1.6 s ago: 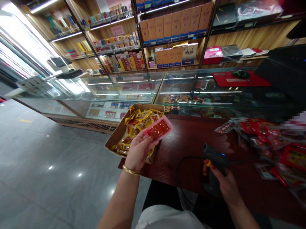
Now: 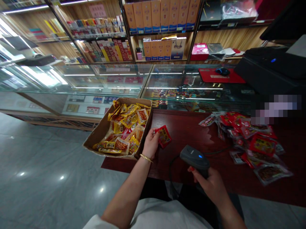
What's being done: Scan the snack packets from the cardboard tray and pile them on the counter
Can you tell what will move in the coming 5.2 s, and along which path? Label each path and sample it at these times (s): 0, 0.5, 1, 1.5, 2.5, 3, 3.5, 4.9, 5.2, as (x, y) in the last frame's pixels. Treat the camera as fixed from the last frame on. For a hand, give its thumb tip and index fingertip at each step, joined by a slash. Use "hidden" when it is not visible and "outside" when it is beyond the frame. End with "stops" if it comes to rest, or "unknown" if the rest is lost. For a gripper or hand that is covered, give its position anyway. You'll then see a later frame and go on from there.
dark grey barcode scanner: (196, 160) (197, 159) (198, 159) (228, 167) (227, 165) (201, 153) (198, 155) (202, 156) (205, 157)
red snack packet: (163, 136) (163, 136) (165, 134) (242, 118) hidden hidden hidden hidden hidden
red snack packet: hidden hidden hidden hidden hidden hidden hidden (134, 134) (163, 137)
left hand: (162, 130)/(159, 131) (160, 131)/(159, 131) (161, 129)/(159, 130) (235, 118)/(229, 117) (213, 119)/(211, 112) (118, 134)/(120, 133) unknown
right hand: (191, 168)/(190, 171) (192, 167)/(192, 172) (194, 167)/(193, 170) (222, 171)/(215, 176) (221, 171)/(216, 177) (193, 160)/(192, 164) (191, 163)/(191, 167) (192, 164)/(192, 168) (195, 165)/(193, 166)

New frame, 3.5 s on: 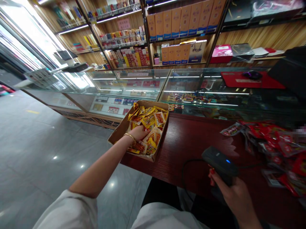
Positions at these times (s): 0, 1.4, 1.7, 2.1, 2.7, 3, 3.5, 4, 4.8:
dark grey barcode scanner: (221, 165) (226, 168) (230, 170) (228, 170) (219, 171) (218, 174) (216, 175) (236, 177) (243, 179)
red snack packet: hidden (155, 135) (182, 141) (179, 145) (181, 145) (181, 146) (180, 146) (202, 136) hidden
right hand: (212, 173)/(212, 177) (214, 174)/(213, 179) (217, 176)/(214, 177) (217, 176)/(213, 178) (213, 180)/(211, 181) (215, 183)/(210, 179) (214, 185)/(208, 178) (229, 185)/(224, 185) (232, 185)/(230, 191)

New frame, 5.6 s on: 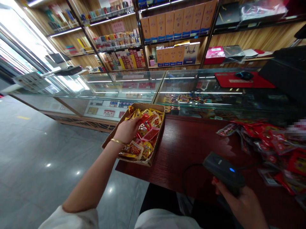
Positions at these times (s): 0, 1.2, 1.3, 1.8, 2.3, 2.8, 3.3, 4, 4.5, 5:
dark grey barcode scanner: (224, 172) (215, 170) (216, 170) (215, 171) (214, 171) (215, 171) (215, 172) (248, 182) (235, 176) (220, 170)
red snack packet: (142, 125) (173, 138) (174, 137) (175, 139) (174, 139) (174, 139) (172, 138) (239, 117) hidden hidden
left hand: (141, 125)/(144, 122) (176, 141)/(175, 135) (176, 140)/(174, 133) (170, 135)/(172, 133) (170, 134)/(172, 132) (170, 134)/(173, 133) (169, 134)/(171, 132) (240, 118)/(239, 115) (195, 140)/(195, 138) (150, 141)/(150, 132)
right hand: (215, 182)/(215, 186) (209, 180)/(210, 186) (210, 179)/(210, 184) (209, 180)/(208, 183) (209, 180)/(208, 185) (210, 180)/(208, 183) (210, 180)/(209, 183) (239, 189)/(237, 192) (226, 185)/(225, 191) (212, 181)/(211, 182)

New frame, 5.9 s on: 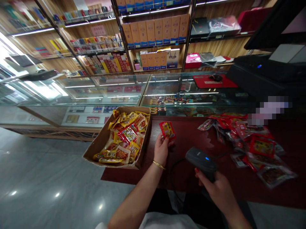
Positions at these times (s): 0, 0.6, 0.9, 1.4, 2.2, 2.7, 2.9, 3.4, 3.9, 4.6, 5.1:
dark grey barcode scanner: (202, 162) (203, 156) (202, 157) (203, 158) (228, 165) (205, 159) (203, 161) (208, 162) (209, 160) (200, 155) (200, 155)
red snack packet: (167, 130) (167, 128) (166, 128) (167, 129) (227, 115) hidden hidden hidden hidden hidden hidden
red snack packet: (128, 134) (128, 134) (128, 134) (128, 134) (128, 134) (128, 134) (131, 135) (124, 127) (170, 134) (168, 127) (168, 127)
left hand: (170, 137)/(167, 134) (165, 132)/(165, 132) (164, 131)/(164, 131) (164, 132)/(164, 131) (225, 115)/(222, 114) (125, 136)/(127, 134) (125, 141)/(132, 132) (131, 132)/(129, 130) (172, 134)/(171, 130) (169, 129)/(166, 125) (169, 128)/(166, 125)
right hand: (197, 171)/(198, 176) (198, 164)/(198, 168) (197, 164)/(197, 169) (198, 165)/(197, 169) (220, 169)/(217, 175) (199, 168)/(199, 172) (196, 171)/(196, 174) (200, 171)/(200, 174) (201, 168)/(200, 170) (195, 161)/(195, 167) (195, 162)/(195, 168)

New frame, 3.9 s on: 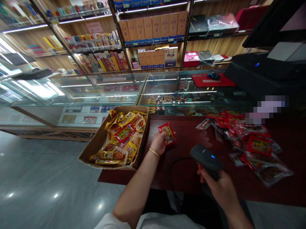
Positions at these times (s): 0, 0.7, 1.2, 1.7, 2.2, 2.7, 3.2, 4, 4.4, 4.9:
dark grey barcode scanner: (207, 159) (198, 155) (198, 155) (209, 157) (229, 164) (206, 159) (207, 161) (204, 159) (199, 158) (197, 158)
red snack packet: (167, 134) (165, 127) (166, 127) (174, 127) (216, 114) hidden hidden hidden hidden hidden
red snack packet: (124, 134) (124, 134) (124, 134) (124, 134) (124, 134) (124, 134) (126, 130) (170, 135) (167, 133) (165, 132)
left hand: (169, 134)/(168, 130) (166, 128)/(164, 125) (166, 128)/(164, 125) (175, 129)/(172, 125) (214, 116)/(212, 113) (122, 131)/(124, 128) (122, 133)/(124, 130) (169, 134)/(164, 127) (166, 133)/(164, 129) (167, 129)/(162, 128)
right hand: (199, 168)/(198, 170) (193, 161)/(193, 166) (193, 162)/(193, 167) (203, 162)/(202, 167) (218, 168)/(214, 172) (199, 167)/(199, 170) (199, 169)/(199, 172) (198, 167)/(198, 170) (194, 166)/(196, 172) (193, 166)/(194, 170)

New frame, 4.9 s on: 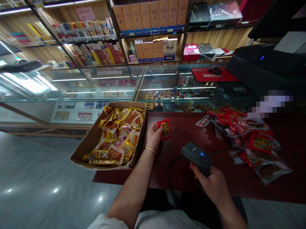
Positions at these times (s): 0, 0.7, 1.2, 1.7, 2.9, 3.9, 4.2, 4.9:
dark grey barcode scanner: (197, 157) (197, 156) (211, 158) (224, 163) (202, 160) (211, 162) (205, 161) (196, 158)
red snack packet: (164, 129) (162, 128) (173, 124) (229, 112) hidden hidden hidden hidden
left hand: (166, 126)/(160, 125) (163, 124)/(158, 124) (172, 126)/(167, 124) (224, 109)/(216, 104) (126, 136)/(133, 132) (164, 141)/(161, 138) (156, 132)/(162, 139) (167, 141)/(165, 140)
right hand: (192, 165)/(193, 169) (192, 164)/(192, 168) (207, 165)/(204, 169) (217, 169)/(214, 173) (196, 171)/(195, 171) (202, 171)/(201, 173) (198, 170)/(198, 173) (193, 167)/(192, 169)

